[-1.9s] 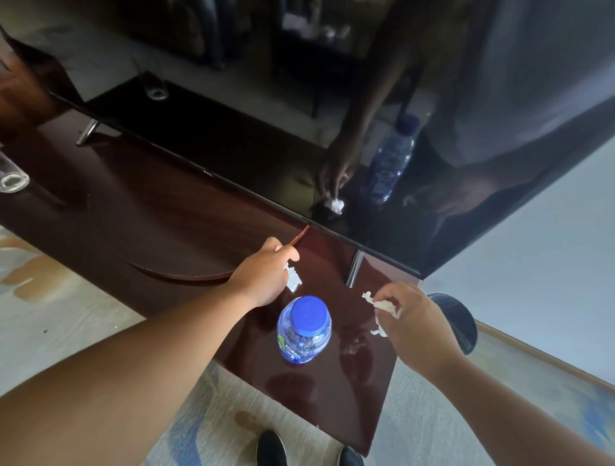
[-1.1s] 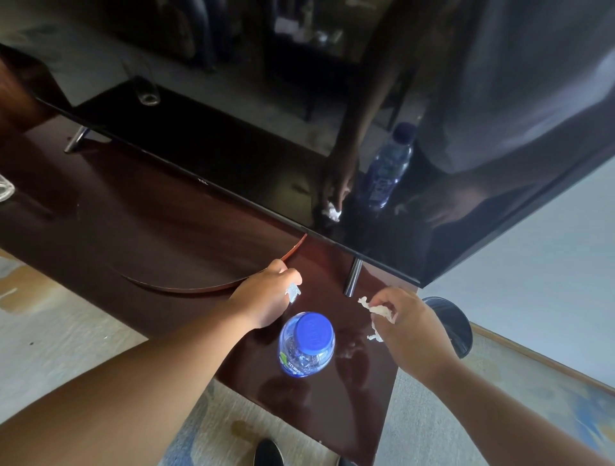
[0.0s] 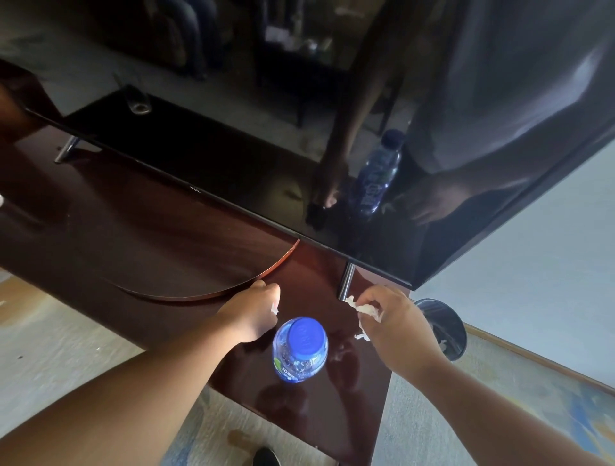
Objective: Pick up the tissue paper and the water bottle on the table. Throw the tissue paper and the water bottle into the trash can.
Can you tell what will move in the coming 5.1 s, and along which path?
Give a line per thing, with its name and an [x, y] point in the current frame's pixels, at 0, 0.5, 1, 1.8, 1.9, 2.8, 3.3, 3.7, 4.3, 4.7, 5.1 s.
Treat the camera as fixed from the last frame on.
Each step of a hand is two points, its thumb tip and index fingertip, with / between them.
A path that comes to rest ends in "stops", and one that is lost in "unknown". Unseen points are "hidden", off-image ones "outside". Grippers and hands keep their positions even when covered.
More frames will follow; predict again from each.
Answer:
crumpled white tissue: [268, 304] [247, 309] [224, 448] outside outside [173, 425] [252, 402] [501, 461] outside [565, 312] [514, 297]
ragged white tissue: [365, 313] [382, 339] outside outside outside hidden hidden hidden hidden [592, 326] [535, 301]
plastic water bottle with blue cap: [300, 351] [300, 351] [300, 351] [300, 351] [300, 351] [297, 337] [335, 352] [519, 417] outside [584, 329] [541, 314]
left hand: [269, 307]/[272, 309] [244, 310]/[242, 315] [223, 445]/[234, 439] outside outside [189, 410]/[154, 443] [279, 390]/[253, 404] [496, 462]/outside outside [572, 306]/[569, 304] [521, 290]/[517, 286]
right hand: [362, 311]/[354, 308] [372, 327]/[367, 327] [422, 430]/[422, 432] outside outside [270, 362]/[302, 318] [318, 412]/[350, 348] outside outside outside [612, 301]/outside

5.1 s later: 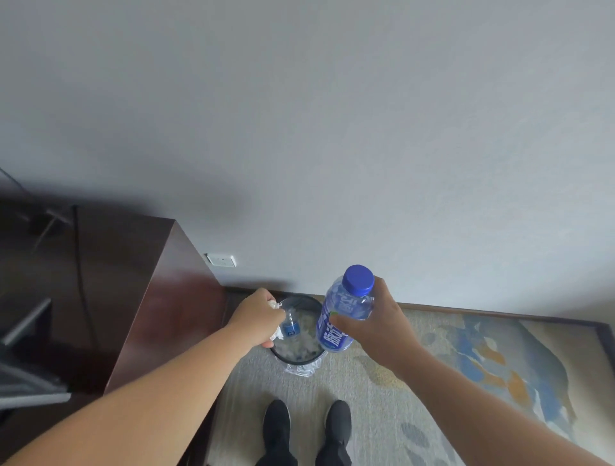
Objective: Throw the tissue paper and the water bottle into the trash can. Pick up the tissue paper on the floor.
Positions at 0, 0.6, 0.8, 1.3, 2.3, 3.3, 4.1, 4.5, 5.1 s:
crumpled white tissue: [277, 321] [296, 324] hidden hidden hidden hidden hidden hidden hidden
ragged white tissue: [278, 331] [300, 319] hidden hidden hidden hidden hidden hidden hidden
plastic water bottle with blue cap: [345, 309] [343, 304] [337, 307] [315, 322] [315, 322] hidden hidden hidden hidden
left hand: [276, 314]/[278, 306] [285, 292]/[267, 278] [278, 295]/[264, 285] [271, 297]/[259, 288] [322, 280]/[292, 248] unknown
right hand: [334, 318]/[352, 282] [335, 303]/[349, 272] [330, 305]/[340, 275] [327, 303]/[349, 265] [380, 260]/[367, 226] unknown

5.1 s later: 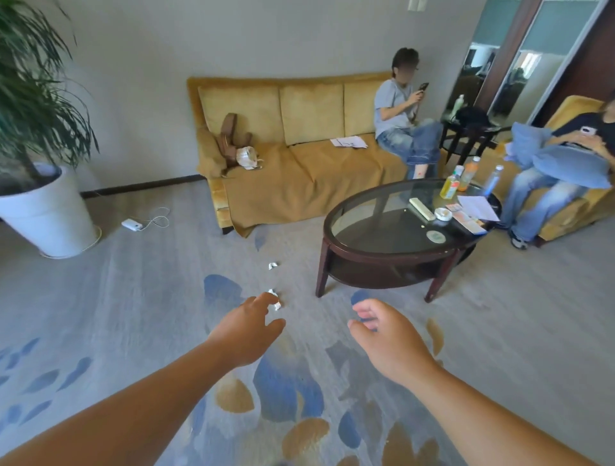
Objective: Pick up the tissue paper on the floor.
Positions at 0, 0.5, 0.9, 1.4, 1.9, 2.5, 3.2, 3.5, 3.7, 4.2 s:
long twisted white tissue: [275, 300] [275, 300] [275, 300] [275, 300] [275, 300] [277, 298] [276, 265] [265, 241] [259, 222] [237, 159]
small crumpled white tissue: [273, 265] [273, 265] [273, 265] [273, 265] [273, 265] [273, 265] [276, 265] [266, 242] hidden hidden
left hand: [284, 316]/[278, 296] [251, 219]/[247, 213] [270, 186]/[266, 183] [272, 201]/[271, 200] [277, 273]/[277, 269] [275, 295]/[278, 295] [272, 263]/[274, 263] [264, 235]/[266, 239] [253, 207]/[250, 209] [239, 159]/[240, 163]
right hand: [350, 318]/[350, 304] [293, 216]/[295, 213] [298, 179]/[299, 179] [292, 190]/[295, 191] [287, 252]/[289, 252] [286, 270]/[288, 270] [287, 258]/[289, 258] [276, 229]/[279, 230] [264, 197]/[266, 198] [254, 147]/[257, 148]

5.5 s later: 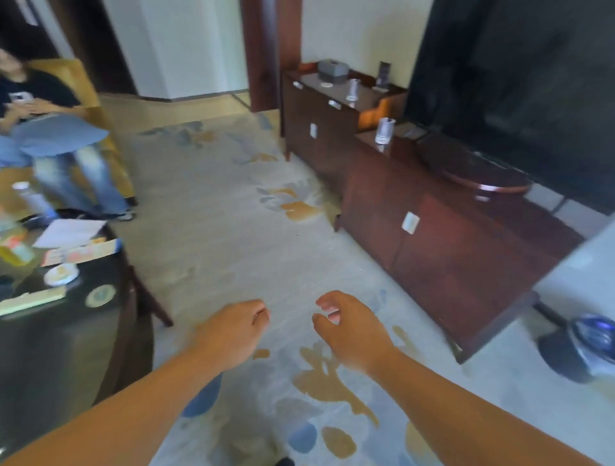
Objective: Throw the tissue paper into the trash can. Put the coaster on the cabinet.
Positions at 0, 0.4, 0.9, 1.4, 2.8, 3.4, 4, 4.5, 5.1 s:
left hand: [265, 309]/[258, 328] [383, 260]/[374, 271] [610, 309]/[572, 315] outside outside outside outside outside [608, 230]/[574, 211]
right hand: [313, 311]/[314, 299] [427, 284]/[429, 276] outside outside outside outside outside outside outside

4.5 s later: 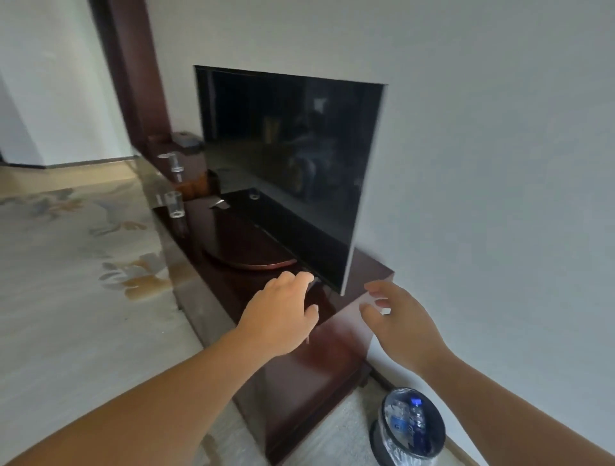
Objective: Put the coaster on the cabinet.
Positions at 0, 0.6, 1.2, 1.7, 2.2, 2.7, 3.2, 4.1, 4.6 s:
left hand: [318, 298]/[313, 267] outside outside unknown
right hand: [362, 301]/[361, 284] [89, 340]/[96, 307] outside outside outside outside outside outside outside

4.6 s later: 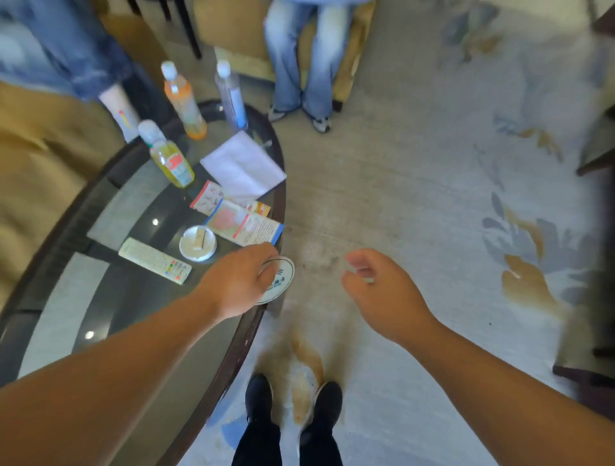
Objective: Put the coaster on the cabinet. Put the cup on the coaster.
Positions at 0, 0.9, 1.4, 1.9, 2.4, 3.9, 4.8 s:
round white coaster with green logo: [273, 279] outside outside hidden outside outside outside
left hand: [276, 263]/[274, 269] outside outside unknown
right hand: [343, 271]/[343, 255] outside unknown

